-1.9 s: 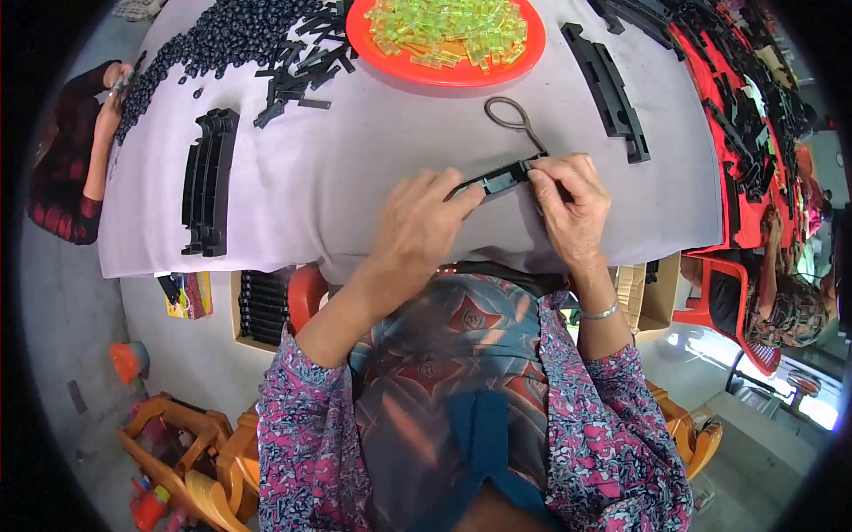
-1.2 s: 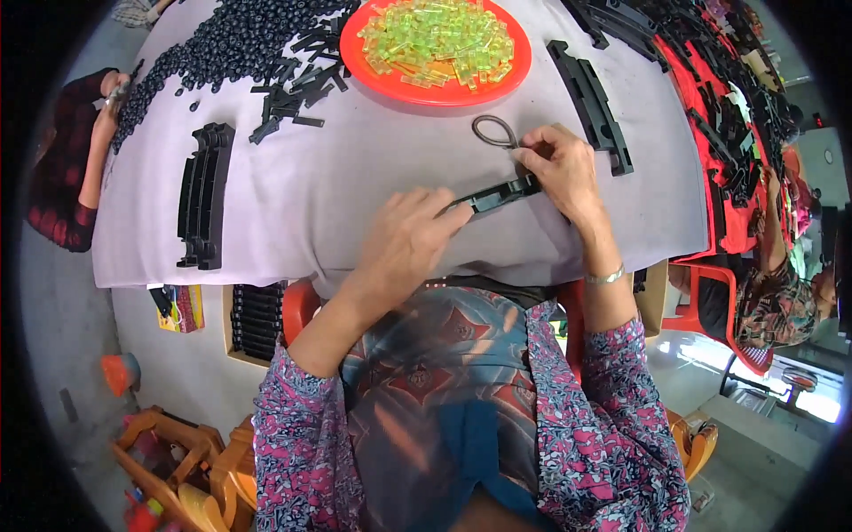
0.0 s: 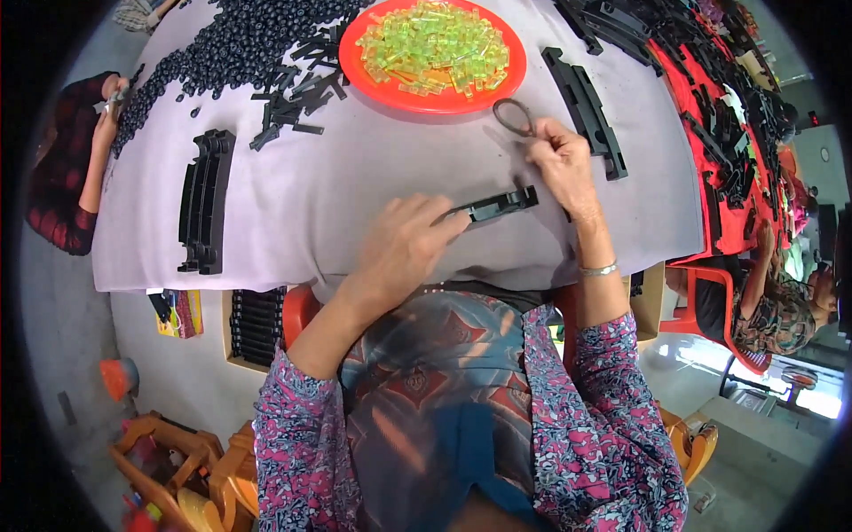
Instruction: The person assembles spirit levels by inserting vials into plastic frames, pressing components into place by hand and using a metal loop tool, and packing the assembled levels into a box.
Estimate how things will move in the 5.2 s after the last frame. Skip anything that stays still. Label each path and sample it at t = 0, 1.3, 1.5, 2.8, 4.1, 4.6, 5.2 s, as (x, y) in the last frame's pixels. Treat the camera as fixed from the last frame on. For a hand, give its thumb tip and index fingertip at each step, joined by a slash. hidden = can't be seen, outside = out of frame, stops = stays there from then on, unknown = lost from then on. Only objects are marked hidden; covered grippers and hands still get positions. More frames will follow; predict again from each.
metal loop tool: (543, 153) (510, 185) (483, 178) (526, 164) (525, 175) (491, 183) (552, 163)
right hand: (530, 141)/(526, 142) (497, 149)/(509, 195) (475, 145)/(495, 190) (550, 118)/(516, 176) (557, 128)/(519, 184) (502, 152)/(501, 189) (594, 125)/(549, 175)

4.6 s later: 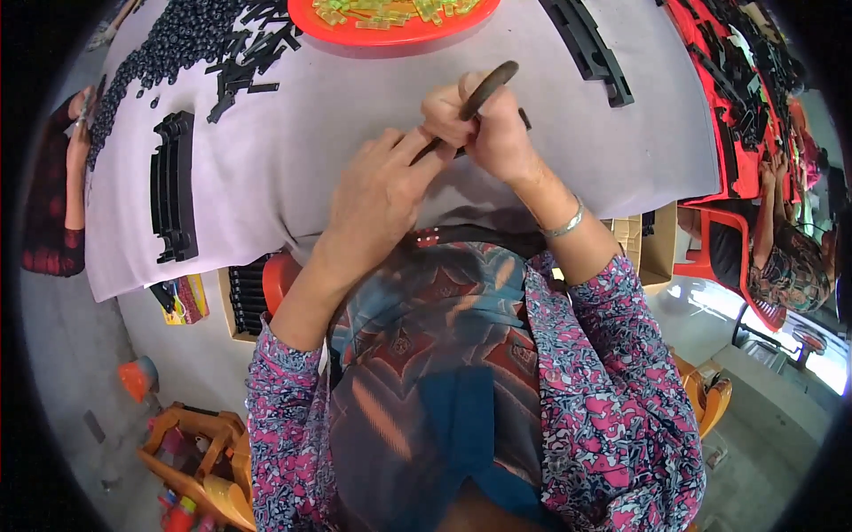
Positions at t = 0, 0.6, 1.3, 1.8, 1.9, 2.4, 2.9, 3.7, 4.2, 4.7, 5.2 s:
metal loop tool: (469, 112) (543, 86) (545, 88) (541, 88) (541, 88) (536, 86) (534, 83) (538, 88) (536, 87) (533, 83) (589, 77)
left hand: (425, 176)/(446, 151) (427, 175)/(441, 155) (426, 175)/(444, 153) (430, 174)/(443, 154) (430, 174)/(443, 154) (429, 173)/(441, 154) (425, 173)/(441, 152) (428, 172)/(441, 152) (429, 171)/(442, 153) (430, 171)/(440, 154) (412, 165)/(436, 136)
right hand: (475, 73)/(486, 119) (591, 41)/(542, 101) (581, 47)/(542, 103) (577, 45)/(535, 104) (576, 45)/(535, 103) (570, 44)/(528, 100) (567, 44)/(524, 98) (573, 49)/(529, 102) (570, 46)/(525, 102) (567, 44)/(522, 98) (633, 43)/(586, 92)

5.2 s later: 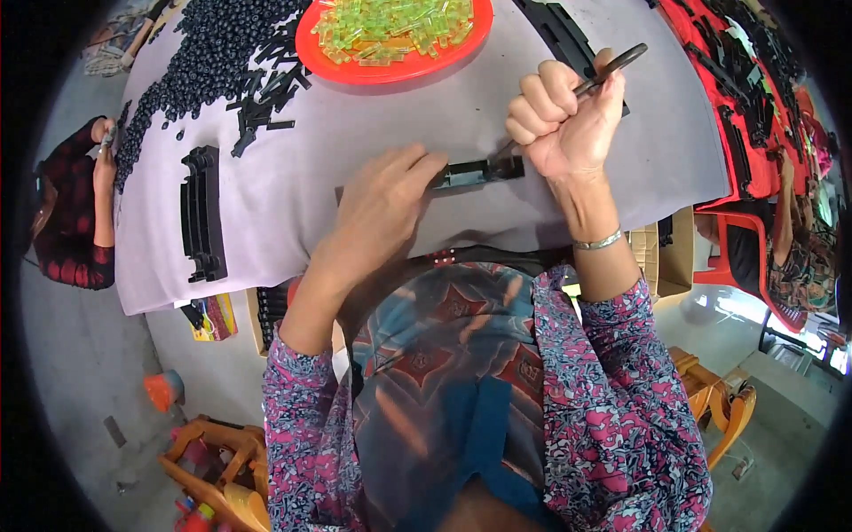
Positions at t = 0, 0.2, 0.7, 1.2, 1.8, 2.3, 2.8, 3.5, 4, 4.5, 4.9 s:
black plastic spirit level frame: (433, 178) (418, 184) (403, 179) (427, 192) stops
metal loop tool: (575, 93) (579, 94) (562, 100) (525, 103) (501, 104) (495, 102) (497, 103) (492, 106) (493, 111) (496, 105) (488, 108)
left hand: (417, 193)/(437, 164) (408, 185)/(429, 171) (415, 204)/(381, 146) (432, 227)/(413, 176) (437, 233)/(433, 198) (434, 229)/(434, 196) stops
right hand: (614, 52)/(574, 109) (618, 52)/(581, 108) (606, 59)/(562, 114) (568, 58)/(522, 120) (529, 55)/(499, 121) (519, 49)/(495, 120) (519, 53)/(498, 121) (514, 53)/(494, 124) (517, 54)/(497, 128) (516, 53)/(497, 122) (501, 58)/(489, 132)

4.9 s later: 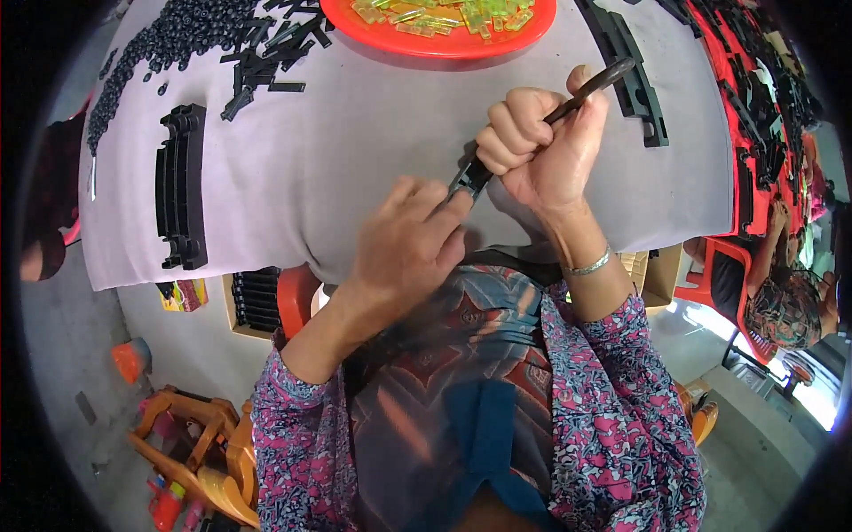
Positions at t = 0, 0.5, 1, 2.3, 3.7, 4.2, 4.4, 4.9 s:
black plastic spirit level frame: (457, 196) (460, 195) (458, 195) (460, 186) (456, 213) (453, 214) (450, 217) (434, 229)
metal loop tool: (551, 117) (562, 124) (561, 118) (593, 99) (568, 131) stops
left hand: (452, 233)/(465, 198) (454, 232)/(467, 198) (454, 229)/(466, 198) (456, 226)/(464, 195) (434, 252)/(428, 220) (414, 238)/(420, 207) (411, 236)/(420, 205) (416, 239)/(418, 213)
right hand: (581, 68)/(544, 141) (605, 75)/(556, 142) (599, 70)/(557, 136) (636, 62)/(589, 117) (481, 223)/(488, 187) (486, 259)/(490, 217) (489, 249)/(484, 197) (450, 246)/(448, 227)

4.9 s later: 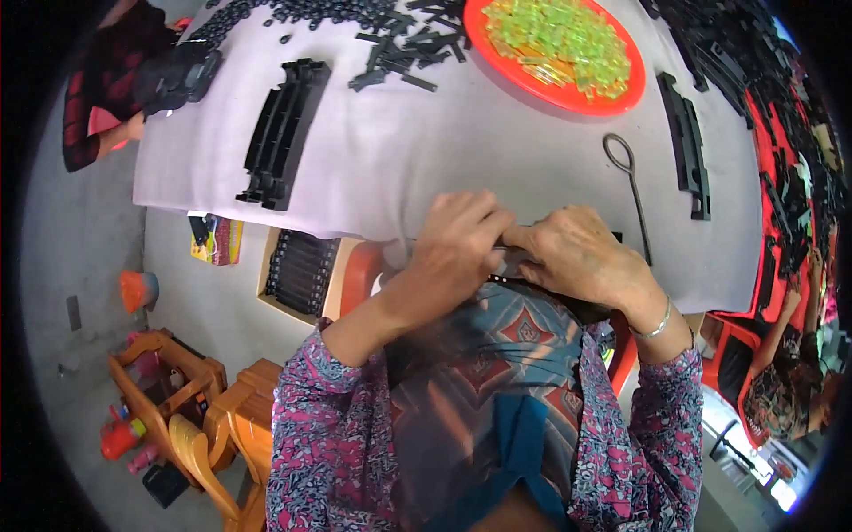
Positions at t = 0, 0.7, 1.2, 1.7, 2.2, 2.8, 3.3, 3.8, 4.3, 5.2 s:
black plastic spirit level frame: (514, 245) (434, 176) (313, 127) (315, 126) (315, 123) (322, 128) (309, 132) (232, 258) hidden hidden
bunch of black spirit levels: (282, 133) (282, 133) (282, 133) (284, 126) (288, 125) (299, 129) (287, 142) (222, 270) (292, 278) hidden
left hand: (497, 249)/(505, 227) (400, 215)/(385, 182) (315, 168)/(289, 146) (317, 172)/(272, 146) (296, 141)/(259, 121) (307, 119)/(277, 109) (290, 116)/(262, 116) (223, 261)/(219, 278) (290, 268)/(286, 286) (310, 209)/(307, 218)
right hand: (522, 263)/(524, 247) (542, 250)/(545, 233) (530, 245)/(530, 239) (529, 242)/(531, 238) (531, 240)/(533, 237) (537, 234)/(540, 230) (543, 227)/(546, 224) (551, 216)/(554, 210) (563, 206)/(564, 206) (565, 239)/(568, 237)

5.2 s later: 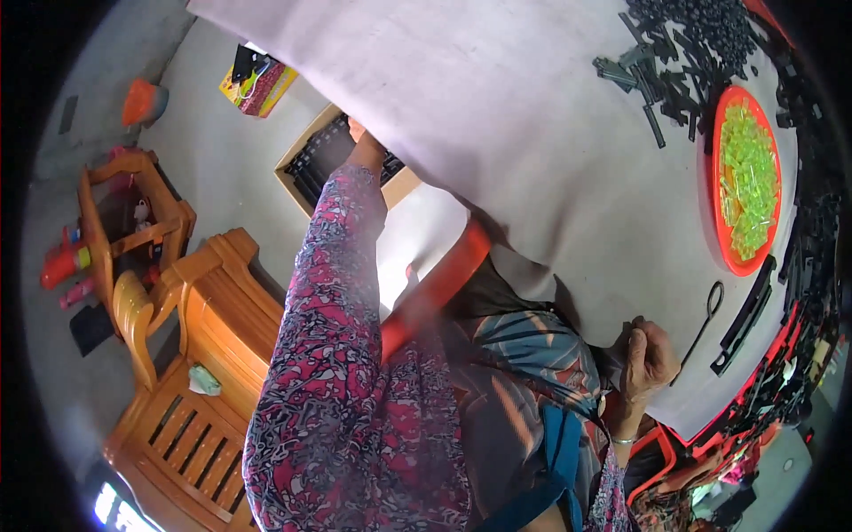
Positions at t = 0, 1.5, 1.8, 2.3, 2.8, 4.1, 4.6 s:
left hand: (386, 105)/(375, 110) (394, 110)/(400, 104) (422, 179)/(416, 182) (456, 190)/(455, 191) (343, 175)/(348, 178) (613, 267)/(637, 240) (615, 333)/(635, 323)
right hand: (637, 328)/(639, 327) (634, 332)/(639, 327) (630, 317)/(634, 314) (627, 305)/(629, 300) (611, 302)/(611, 292) (609, 299)/(609, 287) (600, 294)/(614, 283)

